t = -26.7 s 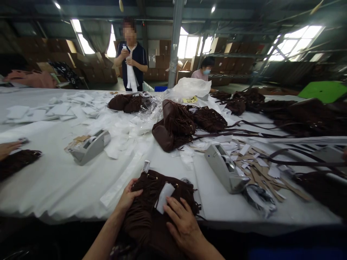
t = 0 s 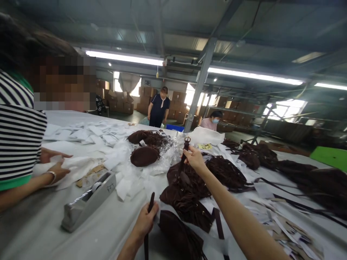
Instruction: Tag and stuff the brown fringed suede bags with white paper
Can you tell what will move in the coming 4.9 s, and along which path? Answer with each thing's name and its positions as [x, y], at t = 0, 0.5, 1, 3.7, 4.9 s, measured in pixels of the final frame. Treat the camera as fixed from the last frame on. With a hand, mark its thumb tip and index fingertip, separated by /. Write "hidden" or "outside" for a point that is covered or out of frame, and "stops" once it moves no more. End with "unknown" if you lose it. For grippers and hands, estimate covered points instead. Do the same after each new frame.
brown fringed suede bag: [182, 237] [182, 221] [185, 240] stops
long brown bag strap: [149, 213] [137, 236] outside outside outside
long white paper strip: hidden hidden [166, 242] hidden outside
right hand: [183, 149]/[183, 150] [173, 165]/[173, 165] [164, 241]/[161, 251] outside outside

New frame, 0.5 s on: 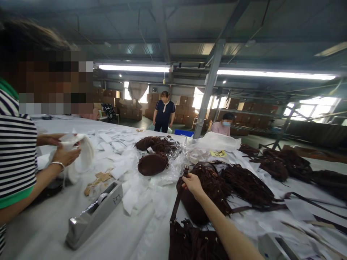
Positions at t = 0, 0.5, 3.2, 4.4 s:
brown fringed suede bag: [195, 247] outside stops
right hand: [182, 177]/[182, 177] outside unknown

